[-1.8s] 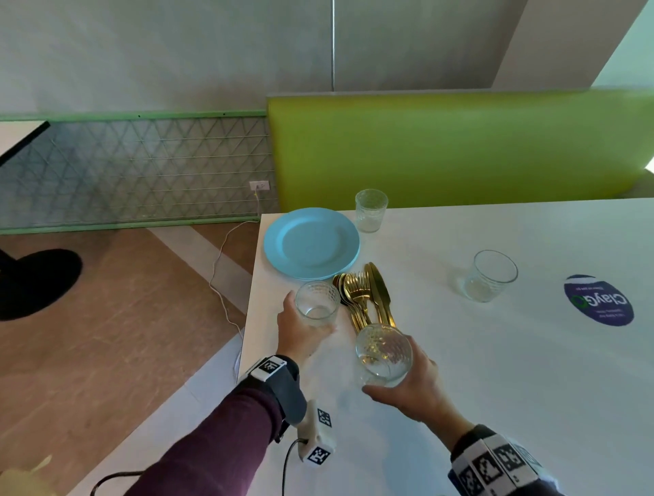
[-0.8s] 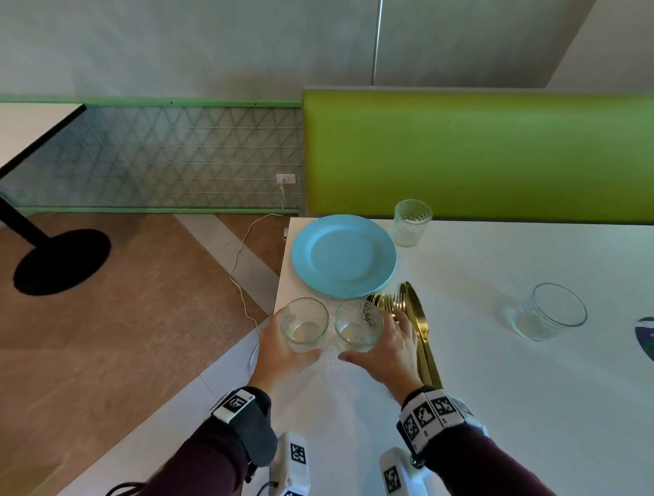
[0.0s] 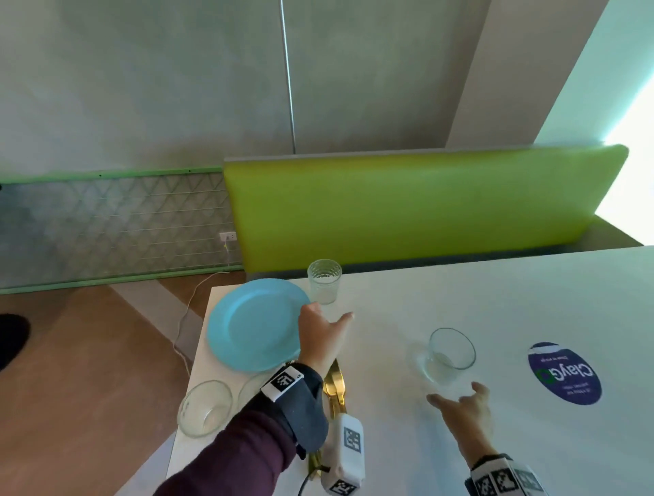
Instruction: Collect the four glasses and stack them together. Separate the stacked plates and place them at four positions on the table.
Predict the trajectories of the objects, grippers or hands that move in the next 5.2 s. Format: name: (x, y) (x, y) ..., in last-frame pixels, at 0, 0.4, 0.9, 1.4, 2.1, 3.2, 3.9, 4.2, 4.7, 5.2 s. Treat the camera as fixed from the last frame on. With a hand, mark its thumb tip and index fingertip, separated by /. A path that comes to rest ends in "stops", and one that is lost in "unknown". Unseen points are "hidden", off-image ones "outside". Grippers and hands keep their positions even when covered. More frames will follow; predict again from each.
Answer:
clear drinking glass: (324, 280) (323, 278) (334, 283) (366, 379) (205, 494) (195, 477) stops
clear drinking glass: (448, 355) (444, 351) (442, 345) (450, 389) (287, 470) (271, 463) (271, 463) (271, 463) (271, 463) hidden
light blue plate: (260, 324) (260, 324) (260, 324) (260, 324) (260, 324) (260, 324) (262, 324) (262, 316) (286, 274) (444, 373)
left hand: (352, 313)/(329, 312) (348, 291)/(304, 285) (353, 292)/(324, 284) (395, 409)/(355, 361) outside/(199, 480) (166, 374)/(165, 371) (203, 320)/(205, 313) (194, 325)/(197, 320) (191, 320)/(188, 317) (308, 328)/(353, 320)
right hand: (429, 395)/(471, 384) (419, 380)/(450, 351) (422, 370)/(443, 340) (415, 415)/(449, 388) outside/(302, 462) (320, 390)/(329, 365) (300, 332)/(306, 336) (297, 307)/(299, 318) (331, 271)/(330, 272) (553, 375)/(526, 373)

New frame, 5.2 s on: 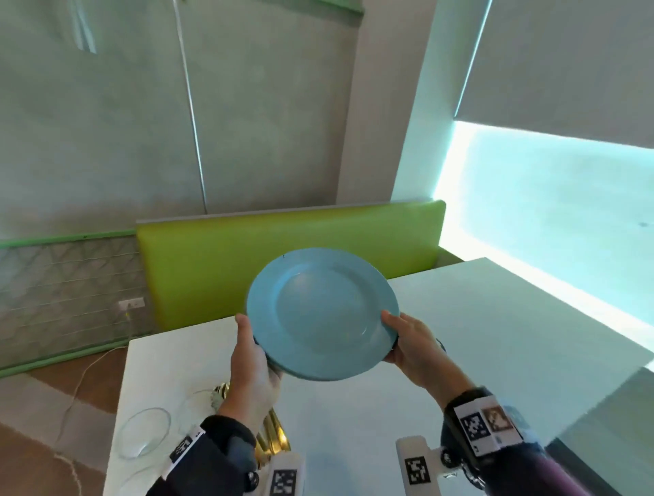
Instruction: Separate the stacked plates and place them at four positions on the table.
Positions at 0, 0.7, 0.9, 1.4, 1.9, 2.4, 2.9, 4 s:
light blue plate: (322, 313) (416, 284) (430, 269) (439, 267) (469, 272) (465, 286) stops
light blue plate: hidden hidden hidden (434, 291) (403, 269) (402, 274) (408, 276) (390, 305)
light blue plate: hidden hidden hidden (395, 258) (365, 265) (366, 269) (369, 270) (326, 277)
left hand: (242, 308)/(271, 302) (366, 283)/(373, 277) (385, 268)/(393, 264) (409, 260)/(402, 257) (380, 266)/(368, 266) (379, 269)/(368, 268) (382, 270)/(374, 270) (317, 280)/(304, 285)
right hand: (379, 311)/(367, 313) (455, 285)/(450, 295) (466, 265)/(460, 274) (479, 260)/(477, 263) (498, 286)/(496, 281) (485, 295)/(481, 294) (479, 286)/(490, 295) (416, 307)/(412, 312)

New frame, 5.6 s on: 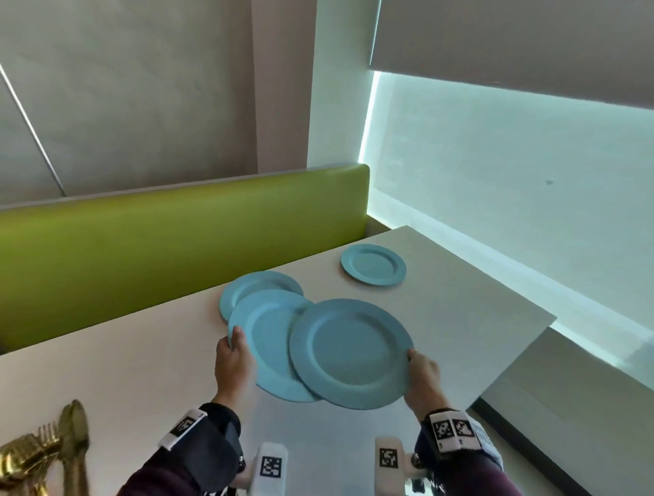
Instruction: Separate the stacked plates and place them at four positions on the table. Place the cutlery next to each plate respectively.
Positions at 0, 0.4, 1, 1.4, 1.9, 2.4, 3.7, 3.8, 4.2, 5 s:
light blue plate: (352, 353) (444, 346) (462, 345) (453, 343) stops
light blue plate: (271, 343) (287, 326) (307, 342) (322, 358) (332, 415) (345, 416) (362, 404) stops
bunch of gold forks and spoons: (26, 460) (26, 460) (26, 460) (26, 460) (26, 460) (26, 460) (34, 484) (38, 481) (35, 482) (111, 412)
left hand: (236, 325)/(240, 332) (271, 306)/(268, 312) (306, 314)/(302, 318) (305, 329)/(305, 337) (271, 415)/(275, 427) (218, 457)/(218, 462) outside (44, 486)/outside (36, 488)/outside (95, 416)/(107, 421)
right hand: (407, 353)/(398, 360) (480, 366)/(477, 371) (486, 362)/(483, 372) (444, 360)/(439, 365) (394, 440)/(383, 442) (381, 459)/(387, 453) (121, 455)/(116, 455) (120, 447)/(118, 445) (142, 436)/(136, 438) (103, 416)/(95, 442)

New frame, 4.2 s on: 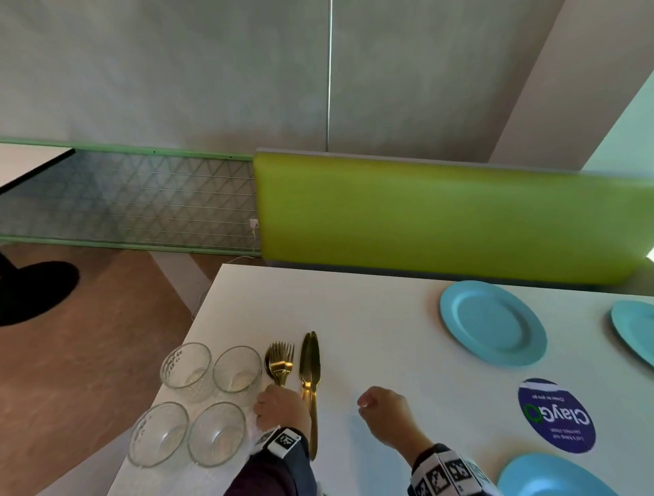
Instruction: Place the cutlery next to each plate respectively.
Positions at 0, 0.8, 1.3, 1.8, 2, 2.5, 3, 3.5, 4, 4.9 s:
bunch of gold forks and spoons: (279, 378) (356, 382) (417, 477) outside outside (378, 467) (373, 472) (370, 466) (377, 476) (525, 445)
left hand: (287, 391)/(275, 390) (363, 382)/(366, 389) (417, 479)/(430, 495) outside outside (380, 468)/(385, 478) (381, 469)/(382, 486) (379, 463)/(379, 481) (376, 478)/(385, 493) (518, 453)/(525, 468)
right hand: (366, 404)/(358, 401) (368, 385)/(356, 404) (413, 483)/(402, 495) outside outside outside outside outside outside outside

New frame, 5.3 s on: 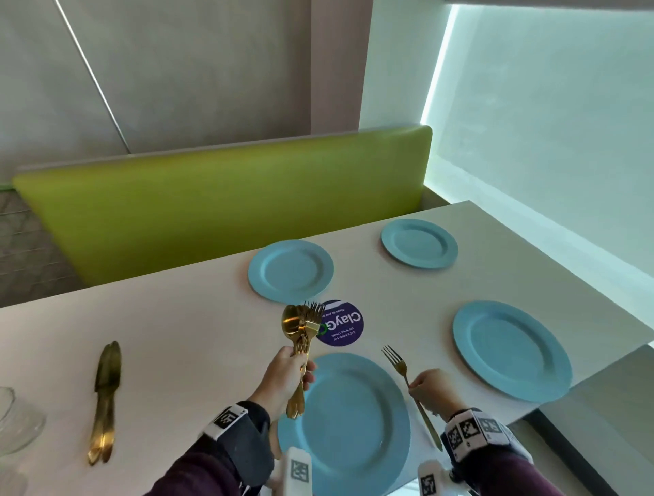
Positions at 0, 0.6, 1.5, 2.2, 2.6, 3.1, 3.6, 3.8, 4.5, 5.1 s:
bunch of gold forks and spoons: (301, 348) (332, 343) (371, 314) (438, 283) (441, 288) (439, 287) (444, 301) (436, 303) (418, 309) (416, 310)
gold fork: hidden hidden (432, 322) (549, 326) stops
left hand: (301, 354)/(308, 358) (334, 352)/(342, 353) (372, 320)/(381, 325) (439, 287)/(445, 292) (443, 293)/(448, 297) (440, 292)/(447, 297) (448, 305)/(452, 307) (442, 311)/(442, 309) (424, 323)/(420, 319) (418, 320)/(417, 317)
right hand: (414, 390)/(412, 398) (408, 373)/(404, 378) (430, 312)/(428, 319) (560, 321)/(552, 324) (550, 325)/(544, 331) (532, 299)/(525, 303) (443, 303)/(446, 313) (439, 304)/(449, 308) (407, 313)/(408, 319) (453, 280)/(456, 286)

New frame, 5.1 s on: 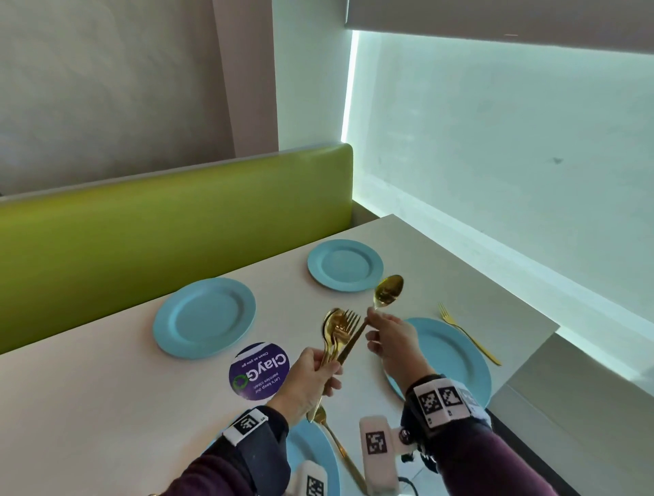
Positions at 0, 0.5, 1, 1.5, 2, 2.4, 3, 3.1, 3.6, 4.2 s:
bunch of gold forks and spoons: (332, 350) (305, 346) (293, 359) (286, 353) (302, 322) (301, 282) (291, 271) stops
gold spoon: (369, 319) (375, 392) (376, 388) (371, 375) (366, 360) (361, 348) hidden hidden hidden hidden
gold fork: hidden hidden hidden hidden (316, 318) (331, 304) (397, 267) (393, 265) (380, 251) (372, 245)
left hand: (335, 361)/(333, 359) (308, 352)/(308, 349) (297, 364)/(297, 362) (282, 357)/(289, 358) (300, 330)/(300, 331) (301, 285)/(303, 285) (289, 272)/(291, 272) stops
right hand: (366, 312)/(368, 319) (371, 400)/(379, 396) (389, 388)/(384, 388) (339, 357)/(337, 352) (309, 337)/(310, 347) (335, 299)/(329, 301) (402, 272)/(402, 275) (399, 269)/(397, 273) (390, 257)/(380, 260) (382, 250)/(374, 253)

